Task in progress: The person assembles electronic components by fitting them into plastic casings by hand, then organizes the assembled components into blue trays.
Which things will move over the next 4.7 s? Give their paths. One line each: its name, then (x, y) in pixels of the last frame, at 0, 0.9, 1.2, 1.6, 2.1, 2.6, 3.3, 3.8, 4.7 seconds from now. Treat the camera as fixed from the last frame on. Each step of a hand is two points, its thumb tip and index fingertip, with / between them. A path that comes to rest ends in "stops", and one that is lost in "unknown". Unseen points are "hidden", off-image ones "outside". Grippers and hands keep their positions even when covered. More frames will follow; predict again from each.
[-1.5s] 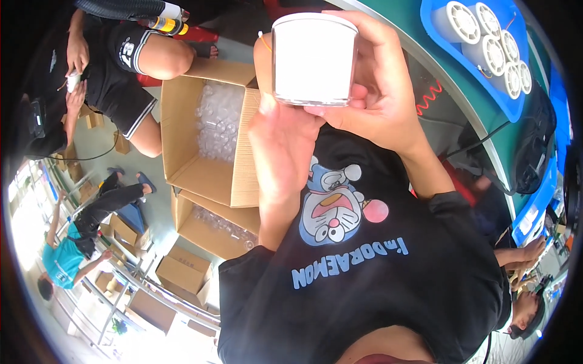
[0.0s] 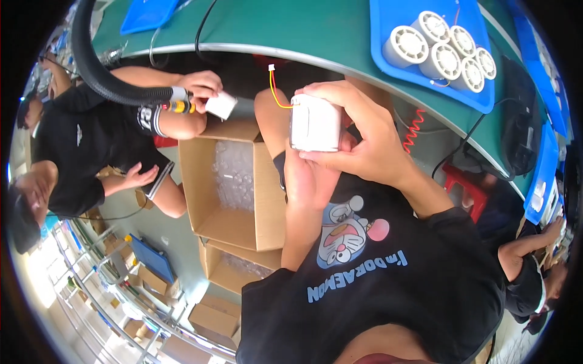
white cylindrical wired component: (431, 28) (431, 28) (431, 28) (415, 17) outside (270, 98) (269, 109) (339, 100) (330, 144)
clear plastic casing: hidden hidden hidden hidden hidden hidden (243, 186) (236, 89) (284, 155)
left hand: (288, 124)/(324, 102) (284, 151)/(297, 148) (280, 148)/(294, 143) (291, 142)/(304, 136) (248, 175)/(250, 175) (267, 169)/(258, 176) (238, 184)/(240, 180) (229, 96)/(242, 81) (290, 173)/(268, 146)

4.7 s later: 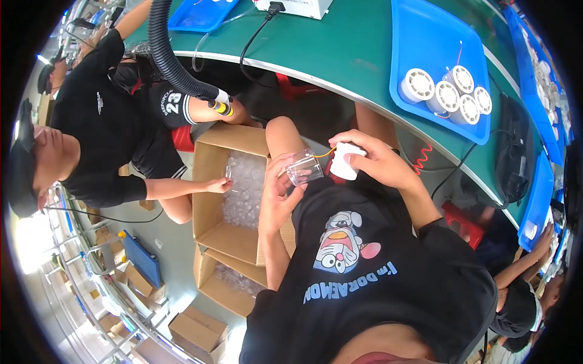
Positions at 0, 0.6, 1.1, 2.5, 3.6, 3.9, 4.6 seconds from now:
white cylindrical wired component: (347, 161) (344, 157) (335, 182) (348, 149) (346, 124) (387, 41) outside
clear plastic casing: (303, 168) (320, 167) (326, 184) (346, 150) (346, 127) (388, 42) outside
left hand: (306, 187)/(291, 158) (326, 183)/(308, 149) (334, 209)/(312, 168) (354, 179)/(319, 132) (314, 127)/(370, 139) (346, 103)/(393, 134) (275, 178)/(286, 179)
right hand: (349, 157)/(337, 143) (357, 165)/(344, 134) (353, 205)/(340, 154) (394, 144)/(364, 125) (362, 159)/(357, 94) (396, 66)/(394, 19) outside

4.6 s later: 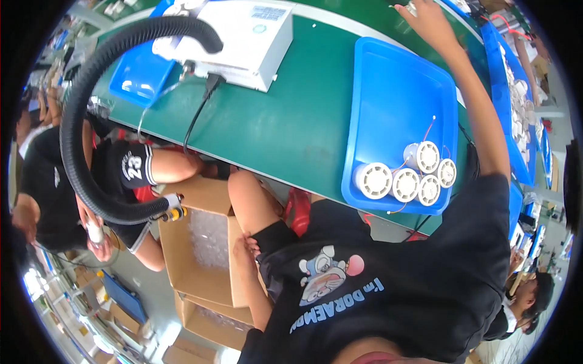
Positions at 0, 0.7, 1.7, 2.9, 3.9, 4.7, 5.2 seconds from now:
white cylindrical wired component: (373, 180) (377, 158) (241, 189) (273, 209) (285, 238) (294, 254) (299, 260)
clear plastic casing: hidden hidden (225, 248) (262, 228) (284, 240) (294, 256) (299, 261)
left hand: (240, 236)/(250, 235) (232, 253)/(230, 254) (224, 257)/(221, 257) (244, 233)/(258, 216) (261, 236)/(286, 227) (265, 251)/(305, 245) (267, 259)/(308, 248)
right hand: (400, 15)/(410, 3) (405, 155)/(391, 124) (243, 171)/(236, 182) (282, 214)/(282, 193) (291, 234)/(287, 223) (314, 247)/(297, 237) (317, 252)/(300, 242)

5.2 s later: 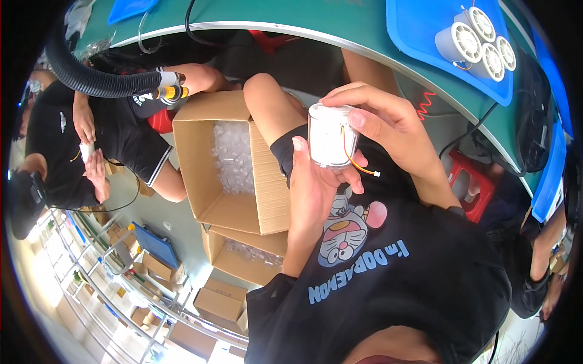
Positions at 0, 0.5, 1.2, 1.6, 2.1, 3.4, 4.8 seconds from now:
white cylindrical wired component: (332, 135) (331, 132) (314, 111) (321, 104) (336, 104) hidden hidden
clear plastic casing: (332, 138) (331, 135) (314, 114) (321, 107) (336, 107) hidden hidden
white cylindrical wired component: (477, 25) (477, 25) (477, 25) (477, 25) (477, 25) (477, 25) (340, 160)
left hand: (286, 138)/(345, 126) (289, 131)/(343, 117) (304, 128)/(305, 98) (283, 119)/(311, 94) (334, 125)/(327, 89) (270, 152)/(283, 146) (262, 179)/(260, 183)
right hand: (357, 116)/(332, 108) (341, 170)/(323, 100) (326, 147)/(326, 79) (335, 139)/(333, 76) (351, 135)/(359, 66) unknown

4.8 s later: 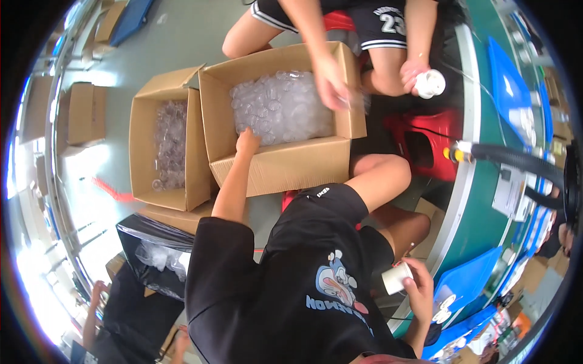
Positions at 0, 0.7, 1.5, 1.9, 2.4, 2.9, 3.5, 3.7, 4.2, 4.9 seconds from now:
white cylindrical wired component: (397, 278) (397, 192) (403, 183) (393, 232) (408, 249) (417, 264) (418, 269) (421, 271) (433, 280) (435, 287)
clear plastic casing: hidden hidden (376, 138) (396, 121) (398, 216) (399, 217) (418, 256) (420, 258) (425, 269) (426, 277)
left hand: (260, 135)/(254, 132) (297, 145)/(292, 137) (366, 118)/(380, 139) (390, 107)/(401, 126) (413, 203)/(397, 205) (414, 210)/(400, 215) (438, 237)/(417, 237) (439, 239)/(417, 239) (437, 253)/(428, 252) (435, 270)/(427, 256)
right hand: (407, 279)/(406, 262) (418, 186)/(400, 183) (418, 184)/(411, 170) (394, 232)/(398, 220) (391, 250)/(409, 240) (398, 264)/(419, 257) (407, 274)/(429, 269) (411, 279)/(431, 274) (409, 285)/(441, 275) (421, 299)/(440, 274)

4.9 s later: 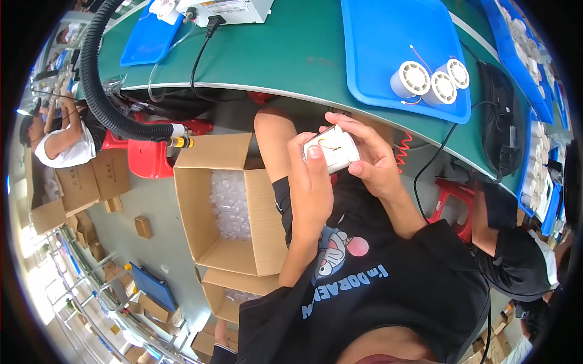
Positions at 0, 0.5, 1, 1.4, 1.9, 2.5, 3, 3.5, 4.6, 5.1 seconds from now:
white cylindrical wired component: (332, 150) (340, 147) (317, 143) (277, 140) (232, 142) (243, 136) outside outside hidden hidden
clear plastic casing: (330, 152) (338, 150) (317, 146) (277, 142) (233, 144) (244, 138) outside outside hidden hidden
white cylindrical wired component: (411, 79) (411, 79) (411, 79) (411, 79) (411, 79) (411, 79) (411, 79) (411, 79) (244, 126) (226, 131)
left hand: (311, 146)/(317, 137) (338, 164)/(326, 134) (296, 155)/(319, 131) (252, 153)/(273, 131) (226, 150)/(236, 135) (224, 139)/(242, 126) (231, 153)/(240, 143) (247, 195)/(256, 187) (242, 201)/(241, 204) (243, 181)/(231, 185)
right hand: (356, 169)/(339, 119) (370, 151)/(339, 111) (317, 167)/(314, 118) (287, 162)/(278, 119) (241, 158)/(234, 126) (246, 152)/(236, 123) outside outside (243, 111)/(235, 129) (234, 134)/(223, 104)

